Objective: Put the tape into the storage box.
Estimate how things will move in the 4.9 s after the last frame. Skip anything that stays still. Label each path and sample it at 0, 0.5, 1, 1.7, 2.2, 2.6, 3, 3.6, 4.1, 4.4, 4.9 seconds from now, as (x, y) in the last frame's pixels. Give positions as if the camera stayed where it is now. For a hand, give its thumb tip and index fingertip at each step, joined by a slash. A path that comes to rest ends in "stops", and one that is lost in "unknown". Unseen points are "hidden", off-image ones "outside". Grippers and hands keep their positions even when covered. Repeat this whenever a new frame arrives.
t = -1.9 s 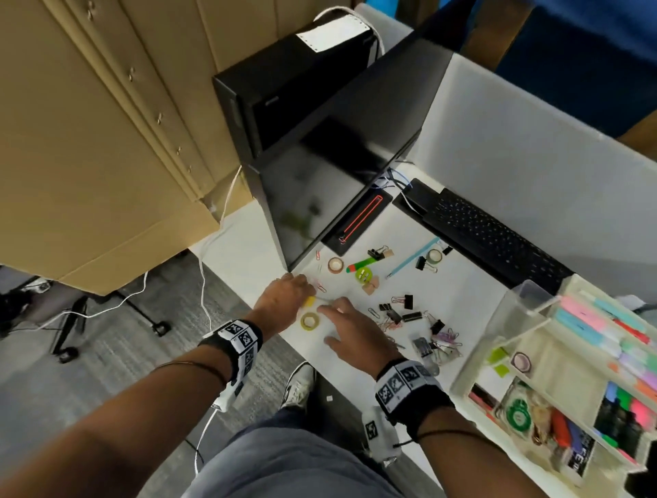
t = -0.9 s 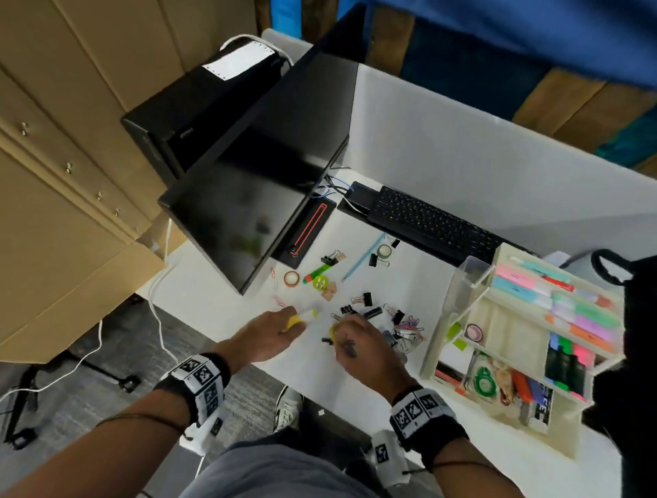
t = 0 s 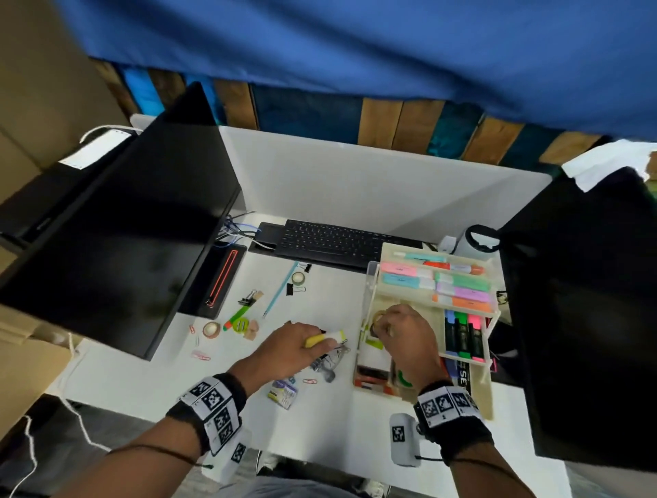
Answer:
yellow highlighter: (324, 338) (320, 343) (327, 333) (414, 290) (405, 291) stops
brown tape roll: (211, 330) (211, 330) (211, 330) (211, 330) (211, 330) (211, 330) (211, 329) (227, 341) (242, 352) (252, 359) (322, 348)
green tape roll: (298, 277) (298, 277) (298, 277) (298, 277) (298, 277) (298, 277) (298, 277) (297, 278) (304, 301) (296, 302) (382, 333)
left hand: (334, 341)/(312, 355) (327, 346)/(311, 361) (322, 344)/(324, 347) (409, 285)/(410, 281) (390, 286)/(394, 285) (240, 345)/(255, 325) (214, 360)/(211, 330) (214, 384)/(230, 362) (227, 387)/(242, 378) (243, 368)/(252, 352) (316, 352)/(330, 342)
right hand: (378, 329)/(378, 332) (377, 327)/(376, 322) (377, 334)/(371, 330) (421, 349)/(420, 349) (418, 361)/(417, 359) (329, 357)/(325, 357) (291, 374)/(288, 374) (295, 295)/(294, 281) (301, 307)/(302, 310) (291, 307)/(290, 305) (383, 343)/(379, 342)

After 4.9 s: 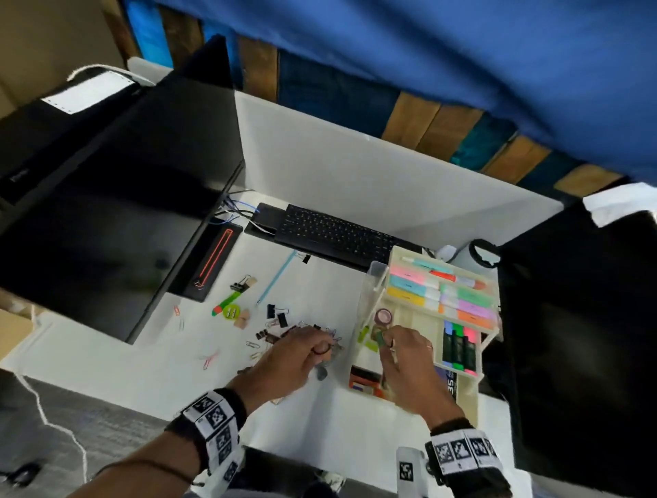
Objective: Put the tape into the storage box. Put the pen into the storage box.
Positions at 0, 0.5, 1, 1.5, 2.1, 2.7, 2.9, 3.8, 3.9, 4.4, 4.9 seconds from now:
brown tape roll: (322, 347) (333, 337) (355, 332) (384, 335) stops
green tape roll: (383, 338) (391, 327) (377, 331) hidden hidden hidden hidden hidden hidden hidden hidden
green paintbrush: (232, 298) (232, 298) (232, 298) (232, 298) (232, 298) (235, 299) (227, 310) (217, 319) (229, 313) (350, 270) (404, 280)
light blue pencil: (276, 277) (276, 277) (276, 277) (276, 277) (276, 277) (276, 277) (276, 277) (269, 276) (268, 267) (439, 257) (477, 280)
left hand: (317, 352)/(332, 342) (324, 347)/(345, 333) (354, 341)/(367, 332) (381, 338)/(390, 333) (366, 333)/(368, 328) (212, 339)/(223, 316) (211, 337)/(218, 325) (201, 335)/(203, 329) (211, 331)/(214, 325) (340, 282)/(345, 274) (398, 292)/(404, 288)
right hand: (386, 349)/(383, 348) (397, 339)/(397, 341) (388, 339)/(386, 346) (398, 353)/(398, 343) (394, 360)/(391, 356) (288, 320)/(282, 303) (267, 302)/(264, 288) (272, 299)/(277, 307) (276, 288)/(275, 293) (471, 265)/(458, 257) (523, 289)/(509, 280)

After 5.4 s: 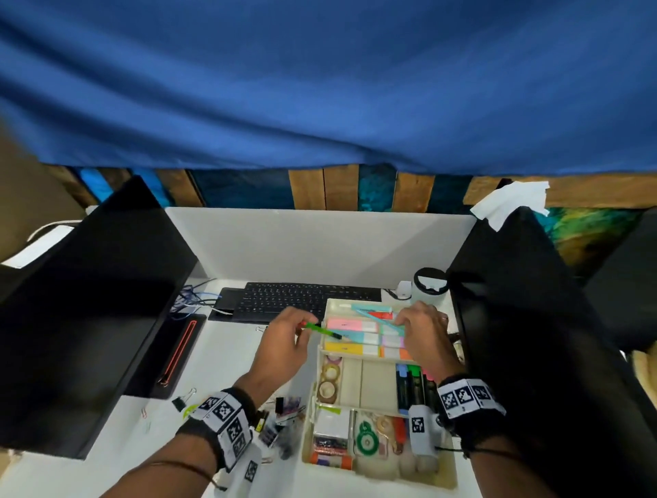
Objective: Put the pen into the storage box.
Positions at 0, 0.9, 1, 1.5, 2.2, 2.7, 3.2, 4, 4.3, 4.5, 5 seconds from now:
green paintbrush: (324, 331) (325, 323) (323, 324) (320, 326) (337, 316) (343, 312) (373, 303) (382, 298) (385, 301) (393, 298) (355, 304)
light blue pencil: (378, 319) (366, 331) (366, 328) (371, 324) (379, 319) (389, 321) (399, 322) (400, 321) (403, 321) (404, 321) (386, 321)
left hand: (308, 330)/(318, 324) (309, 328)/(313, 318) (307, 328)/(312, 318) (305, 330)/(308, 320) (321, 320)/(325, 312) (330, 314)/(333, 305) (359, 308)/(363, 306) (368, 304)/(374, 301) (370, 307)/(376, 306) (377, 306)/(382, 301) (341, 298)/(346, 298)
right hand: (407, 328)/(394, 322) (382, 329)/(378, 330) (385, 331)/(378, 325) (389, 316)/(383, 319) (387, 321)/(383, 312) (383, 314)/(390, 320) (412, 324)/(414, 316) (422, 322)/(416, 318) (421, 320)/(424, 321) (417, 320)/(424, 317) (417, 325)/(418, 310)

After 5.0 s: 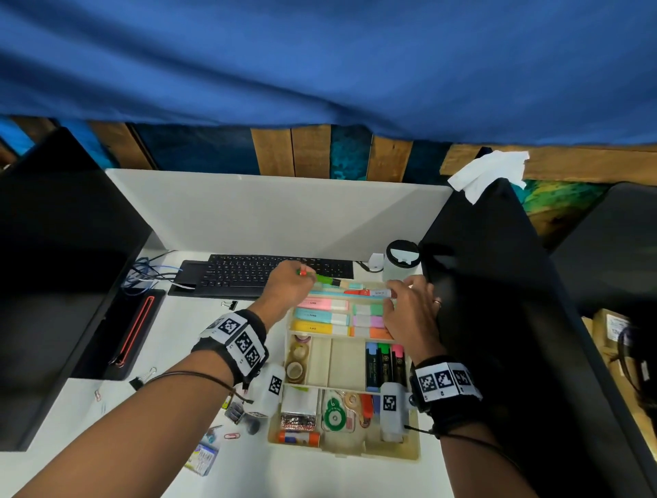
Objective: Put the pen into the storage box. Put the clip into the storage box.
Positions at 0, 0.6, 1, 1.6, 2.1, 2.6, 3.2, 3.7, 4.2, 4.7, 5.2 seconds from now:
green paintbrush: (325, 279) (312, 277) (317, 281) (315, 285) (312, 290) stops
light blue pencil: (357, 296) (335, 296) (337, 297) (342, 297) hidden hidden hidden hidden hidden hidden hidden
lime green sharpener: (151, 393) (151, 393) (151, 393) (151, 393) (151, 393) (151, 393) (151, 394) (143, 399) (176, 371) (303, 314) (345, 369)
small beige eraser: (168, 385) (168, 385) (168, 385) (168, 385) (168, 385) (168, 385) (161, 386) (156, 386) (238, 364) (337, 392) (368, 376)
left hand: (311, 273)/(316, 273) (299, 271)/(304, 270) (304, 273)/(308, 273) (305, 289)/(309, 275) (267, 327)/(267, 305) (123, 422)/(137, 405) (126, 435)/(149, 398) (139, 411)/(139, 404) (183, 378)/(176, 371) (308, 325)/(311, 303) (336, 375)/(332, 378)
right hand: (388, 300)/(389, 284) (353, 305)/(345, 288) (361, 298)/(358, 293) (373, 308)/(370, 298) (316, 311)/(311, 306) (179, 407)/(178, 389) (168, 406)/(161, 392) (156, 393)/(152, 387) (235, 369)/(237, 359) (336, 389)/(338, 379) (364, 385)/(368, 372)

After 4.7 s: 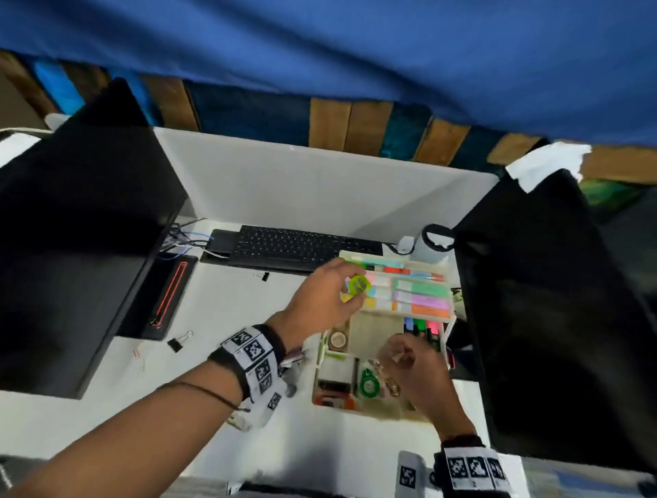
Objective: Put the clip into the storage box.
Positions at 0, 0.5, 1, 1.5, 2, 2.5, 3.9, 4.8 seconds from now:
lime green sharpener: (356, 286) (386, 341) (384, 320) (383, 318) stops
small beige eraser: (383, 361) (410, 349) (407, 352) (403, 348) (382, 339) (369, 338) hidden (374, 351)
left hand: (364, 296)/(366, 276) (380, 346)/(374, 349) (379, 345)/(372, 333) (380, 343)/(376, 328) (376, 346)/(383, 339) (377, 345)/(375, 338) (371, 358)/(377, 350) (367, 361)/(379, 348)
right hand: (381, 359)/(385, 349) (408, 357)/(412, 344) (405, 361)/(408, 348) (400, 357)/(406, 344) (382, 346)/(390, 339) (385, 351)/(385, 330) (383, 338)/(395, 319) (386, 334)/(394, 328)

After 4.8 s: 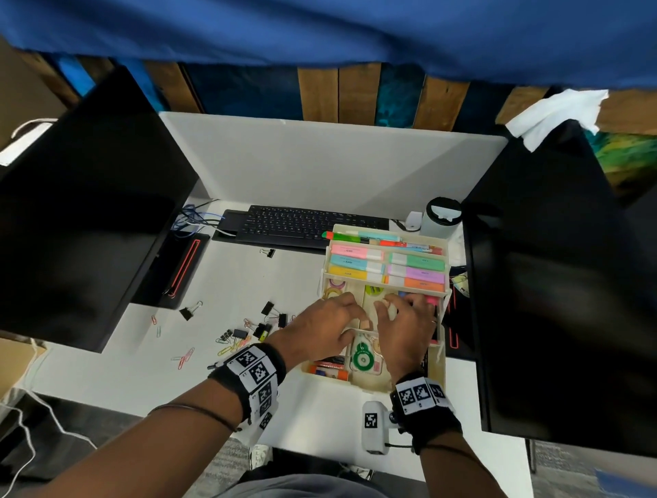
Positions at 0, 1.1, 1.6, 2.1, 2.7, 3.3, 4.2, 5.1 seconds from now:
small blue staple box: hidden (241, 379) (241, 379) (238, 372) (288, 343) (379, 333) (376, 306) (376, 308)
black binder clip: hidden hidden hidden (243, 308) (254, 306) (267, 322) (336, 367) hidden
left hand: (352, 332)/(366, 320) (235, 339)/(243, 326) (193, 373)/(200, 353) (194, 370)/(203, 354) (258, 355)/(266, 334) (274, 329)/(275, 322) (325, 363)/(336, 365) (371, 301)/(366, 302)
right hand: (379, 308)/(388, 303) (383, 313)/(378, 318) (239, 373)/(243, 356) (229, 381)/(230, 364) (276, 354)/(270, 332) (374, 345)/(379, 342) (366, 313)/(376, 309) (378, 315)/(384, 304)

